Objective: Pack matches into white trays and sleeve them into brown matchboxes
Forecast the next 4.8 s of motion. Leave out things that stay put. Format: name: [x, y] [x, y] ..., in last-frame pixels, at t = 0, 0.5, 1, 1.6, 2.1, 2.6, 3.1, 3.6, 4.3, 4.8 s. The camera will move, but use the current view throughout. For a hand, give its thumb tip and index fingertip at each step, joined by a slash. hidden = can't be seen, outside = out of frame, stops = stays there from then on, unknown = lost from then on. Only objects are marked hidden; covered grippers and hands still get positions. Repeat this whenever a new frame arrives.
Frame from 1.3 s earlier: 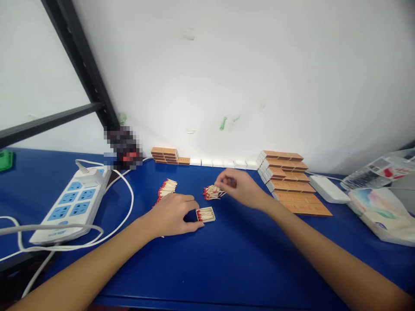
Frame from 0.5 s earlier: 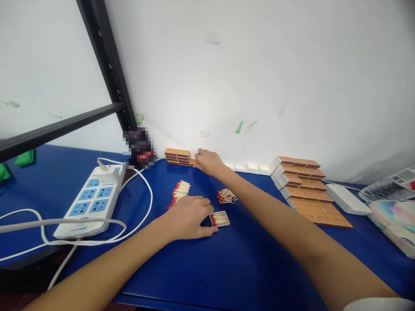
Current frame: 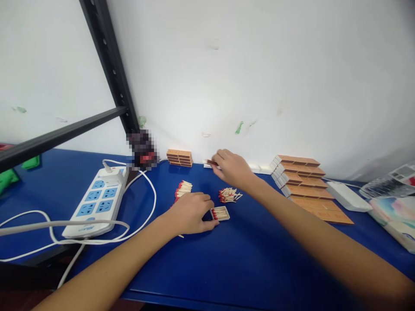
white tray filled with matches: [220, 213] [224, 215] [222, 217] [217, 204] [218, 206] [221, 207] [226, 206] [227, 211] [232, 241] hidden
brown matchbox sleeve: [213, 163] [249, 218] [242, 218] [236, 204] [237, 206] [240, 209] [243, 208] [241, 212] [243, 238] [330, 199]
left hand: [218, 223]/[209, 214] [226, 218]/[222, 210] [224, 226]/[222, 214] [221, 214]/[216, 200] [223, 222]/[220, 203] [231, 221]/[224, 203] [229, 197]/[230, 199] [235, 207]/[235, 196] [252, 250]/[256, 217] [247, 235]/[246, 235]
right hand: [214, 166]/[215, 164] [249, 227]/[247, 214] [238, 226]/[238, 214] [235, 213]/[231, 199] [235, 215]/[233, 200] [238, 218]/[238, 203] [239, 216]/[243, 202] [236, 220]/[240, 204] [234, 250]/[234, 225] [330, 205]/[328, 195]

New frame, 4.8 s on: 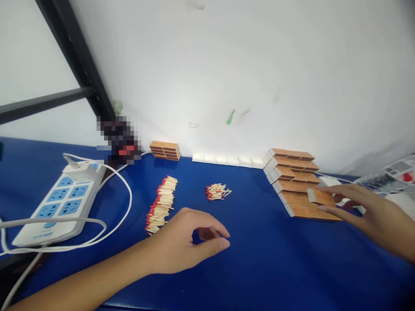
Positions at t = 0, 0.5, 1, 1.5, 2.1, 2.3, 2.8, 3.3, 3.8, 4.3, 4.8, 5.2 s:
brown matchbox sleeve: [322, 197] [314, 175] [304, 174] [304, 172] [304, 175] [308, 175] hidden hidden hidden hidden hidden hidden
white matchbox tray: [198, 157] [198, 157] [198, 157] [198, 157] [198, 157] [198, 157] [198, 157] [198, 157] [197, 160] [208, 220] stops
left hand: [229, 244]/[229, 241] [226, 239]/[228, 244] [222, 232]/[225, 239] [222, 232]/[225, 238] [222, 233]/[226, 239] [221, 233]/[224, 238] [224, 238]/[227, 243] [217, 234]/[220, 236] [192, 191]/[194, 182] [209, 235]/[205, 217] [202, 231]/[199, 214] [203, 229]/[200, 218]
right hand: [322, 204]/[320, 192] [311, 179]/[314, 172] [307, 177]/[306, 175] [302, 176]/[301, 169] [301, 177]/[299, 171] [302, 176]/[305, 171] [278, 173]/[291, 167] [258, 170]/[262, 171] [199, 163]/[199, 165] [217, 212]/[215, 212] [223, 199]/[225, 204] [225, 203]/[226, 204]

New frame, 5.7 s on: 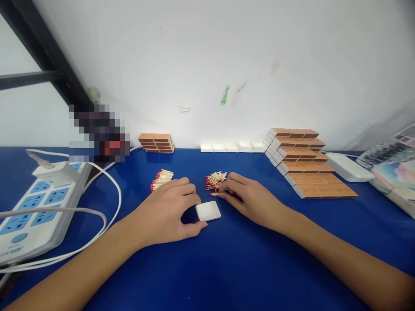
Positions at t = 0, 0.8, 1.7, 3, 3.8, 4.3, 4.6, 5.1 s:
few red-tipped matches: [217, 194] [216, 194] [214, 198] [207, 212] [207, 212] hidden hidden hidden
few red-tipped matches: hidden hidden hidden [220, 191] [215, 198] [208, 209] hidden hidden
left hand: [205, 222]/[199, 211] [203, 221]/[198, 209] [204, 219]/[198, 210] [202, 220]/[198, 209] [202, 214]/[199, 205] [204, 216]/[199, 209] stops
right hand: [221, 194]/[223, 196] [223, 197]/[227, 200] [220, 196]/[224, 199] [225, 190]/[230, 193] [222, 195]/[226, 198] [216, 204]/[219, 208] [227, 195]/[228, 198] [228, 197]/[229, 198]

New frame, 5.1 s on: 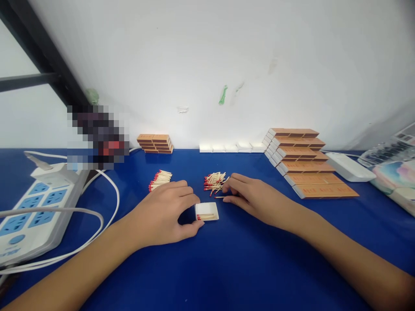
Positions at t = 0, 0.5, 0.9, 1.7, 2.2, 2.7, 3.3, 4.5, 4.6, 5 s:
few red-tipped matches: [220, 197] [218, 195] [219, 194] [219, 195] [219, 194] [217, 195] [217, 200] [211, 211] stops
right hand: [226, 198]/[227, 199] [226, 194]/[224, 196] [226, 190]/[223, 191] [227, 193]/[231, 197] [227, 193]/[231, 198] [225, 194]/[227, 198] [222, 197]/[228, 206] [219, 203]/[222, 208] [220, 200]/[223, 206] [230, 189]/[234, 195]

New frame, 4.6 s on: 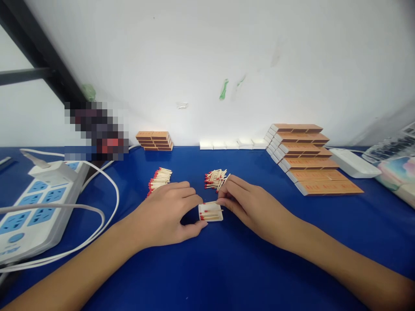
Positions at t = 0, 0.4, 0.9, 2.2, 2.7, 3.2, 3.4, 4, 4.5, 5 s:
few red-tipped matches: hidden [225, 192] [223, 192] [211, 208] [210, 212] hidden hidden hidden hidden hidden
few red-tipped matches: hidden hidden hidden hidden hidden hidden hidden [219, 189] [219, 193] [217, 199]
right hand: [221, 197]/[224, 203] [231, 186]/[235, 192] [229, 188]/[230, 190] [222, 204]/[225, 209] [222, 208]/[224, 212] [228, 188]/[226, 190] [227, 188]/[226, 189] [226, 189]/[223, 189] [225, 191]/[229, 195] [224, 198]/[229, 200]

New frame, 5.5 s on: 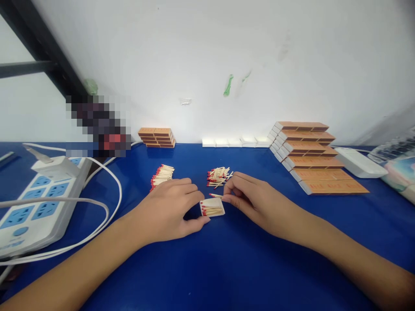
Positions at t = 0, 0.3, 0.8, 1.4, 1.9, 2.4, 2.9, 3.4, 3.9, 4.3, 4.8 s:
few red-tipped matches: [217, 195] [211, 207] hidden hidden hidden hidden hidden hidden hidden hidden hidden
few red-tipped matches: hidden hidden hidden [213, 190] [213, 190] [214, 192] [209, 203] hidden hidden hidden hidden
few red-tipped matches: hidden hidden hidden hidden hidden hidden [215, 185] [216, 185] [215, 188] [215, 186] [208, 201]
right hand: [225, 196]/[230, 201] [221, 205]/[223, 210] [225, 188]/[222, 185] [218, 192]/[218, 193] [219, 186]/[221, 191] [221, 189]/[223, 193] [224, 186]/[222, 188] [226, 183]/[229, 186] [224, 186]/[226, 189] [224, 185]/[224, 188] [221, 194]/[221, 198]

